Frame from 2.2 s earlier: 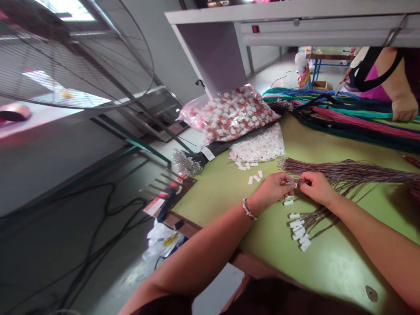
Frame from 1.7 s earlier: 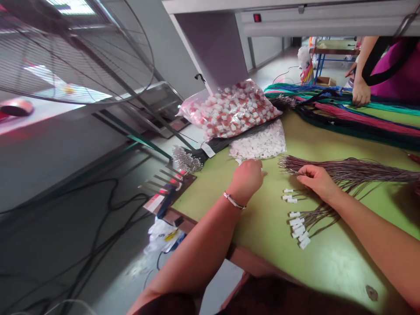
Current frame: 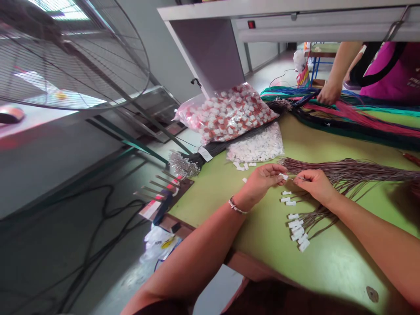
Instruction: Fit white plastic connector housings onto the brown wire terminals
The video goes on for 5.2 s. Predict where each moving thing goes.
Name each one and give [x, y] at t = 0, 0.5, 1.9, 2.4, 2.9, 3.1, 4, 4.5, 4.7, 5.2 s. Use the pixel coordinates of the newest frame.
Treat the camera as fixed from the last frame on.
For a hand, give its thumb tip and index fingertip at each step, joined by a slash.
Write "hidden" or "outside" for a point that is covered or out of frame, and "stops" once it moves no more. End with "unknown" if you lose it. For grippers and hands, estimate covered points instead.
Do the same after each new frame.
white connector housing: [283, 177] [288, 179] [287, 192] [287, 192] [287, 192] [287, 192] [287, 192] [287, 192] hidden hidden
white connector housing: hidden hidden [265, 173] [287, 177] [285, 175] [285, 176] [292, 183] [289, 183] [299, 210] [289, 200]
left hand: [285, 177]/[285, 172] [289, 179]/[291, 175] [267, 174]/[271, 173] [286, 173]/[283, 172] [287, 178]/[285, 173] [287, 178]/[285, 173] [296, 185]/[292, 182] [290, 186]/[290, 184] [294, 205]/[304, 211] [258, 179]/[259, 176]

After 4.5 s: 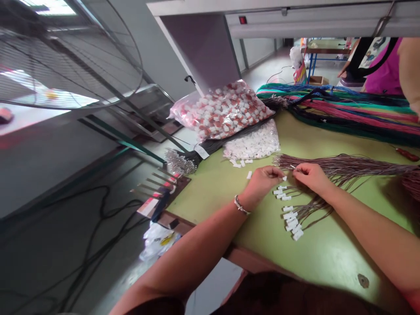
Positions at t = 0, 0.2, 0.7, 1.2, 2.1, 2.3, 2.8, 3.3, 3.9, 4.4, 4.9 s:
white connector housing: [284, 179] [294, 204] [284, 194] stops
white connector housing: [249, 175] [249, 175] [250, 173] [279, 171] [286, 180] [284, 177] [281, 171] [281, 172] [281, 172] [285, 177] [286, 179]
left hand: [285, 181]/[286, 179] [289, 200]/[298, 204] [254, 175]/[254, 173] [281, 168]/[278, 169] [289, 174]/[287, 177] [286, 171]/[285, 174] [285, 174]/[282, 171] [284, 175]/[283, 171] [284, 175]/[284, 172] [291, 178]/[288, 177] [292, 179]/[288, 181]

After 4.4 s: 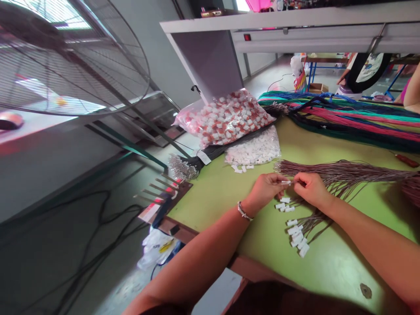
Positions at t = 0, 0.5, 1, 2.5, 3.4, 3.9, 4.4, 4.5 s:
white connector housing: [286, 183] [286, 185] [283, 197] [283, 197] hidden hidden hidden hidden
white connector housing: hidden hidden [251, 167] [284, 182] [288, 202] hidden hidden hidden
left hand: [292, 184]/[289, 183] [293, 185]/[289, 187] [250, 168]/[253, 167] [283, 181]/[286, 182] [290, 198]/[291, 202] [273, 166]/[273, 172] [265, 157]/[264, 149] [264, 163]/[266, 154]
right hand: [296, 185]/[295, 188] [294, 186]/[294, 190] [289, 183]/[289, 184] [296, 183]/[294, 188] [295, 178]/[292, 179] [287, 188]/[290, 188] [285, 193]/[289, 190] [285, 193]/[289, 192]

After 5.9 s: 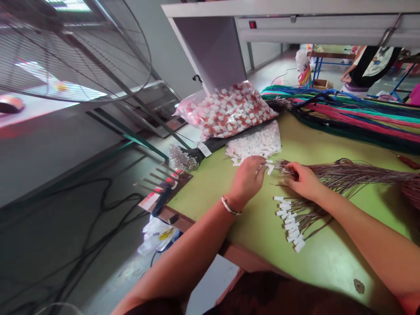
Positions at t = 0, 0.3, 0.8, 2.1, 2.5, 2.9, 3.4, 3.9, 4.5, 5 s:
white connector housing: hidden [267, 170] [274, 175] [283, 178] stops
bunch of brown wires with metal terminals: [289, 170] [282, 182] [289, 170] [291, 173] [290, 177] [292, 173] [291, 175] [292, 175] [293, 173] [289, 177]
left hand: [266, 167]/[269, 167] [268, 167]/[271, 167] [275, 173]/[275, 175] [283, 178]/[283, 178] [285, 178]/[282, 179] [284, 179]/[284, 178] [282, 181]/[286, 178] [286, 180]/[285, 179] [283, 179]/[286, 178] [285, 178]/[282, 178]
right hand: [285, 181]/[284, 174] [285, 183]/[284, 186] [288, 175]/[291, 179] [290, 178]/[289, 179] [288, 181]/[287, 182] [291, 177]/[288, 178] [289, 180]/[289, 182] [290, 179]/[287, 179] stops

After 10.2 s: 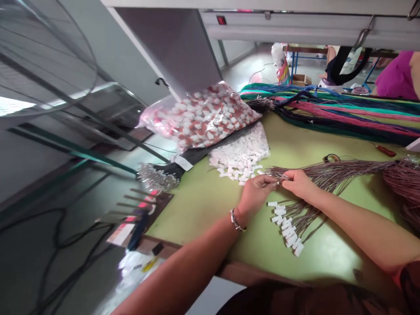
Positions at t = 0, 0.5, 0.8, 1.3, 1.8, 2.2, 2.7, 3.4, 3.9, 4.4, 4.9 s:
white connector housing: [278, 183] [277, 183] [277, 184] [279, 217] [276, 215] stops
white connector housing: hidden hidden hidden hidden [261, 175] [272, 184] [274, 185] [276, 185] [273, 202] stops
white connector housing: hidden hidden hidden hidden hidden hidden hidden hidden hidden [262, 172] [273, 179]
left hand: [278, 185]/[277, 184] [279, 183]/[274, 183] [278, 182]/[274, 183] [276, 207]/[275, 210] [258, 179]/[262, 178] [274, 182]/[271, 182] [276, 188]/[275, 183] [284, 187]/[277, 185] [276, 202]/[277, 201] [261, 172]/[265, 175] [274, 180]/[272, 179]
right hand: [282, 184]/[284, 187] [281, 185]/[283, 189] [282, 185]/[284, 189] [281, 182]/[279, 177] [285, 182]/[285, 182] [284, 183]/[285, 185] [283, 183]/[284, 185] [284, 184]/[284, 185] [281, 178]/[283, 181] [284, 179]/[285, 182] [285, 181]/[287, 183]

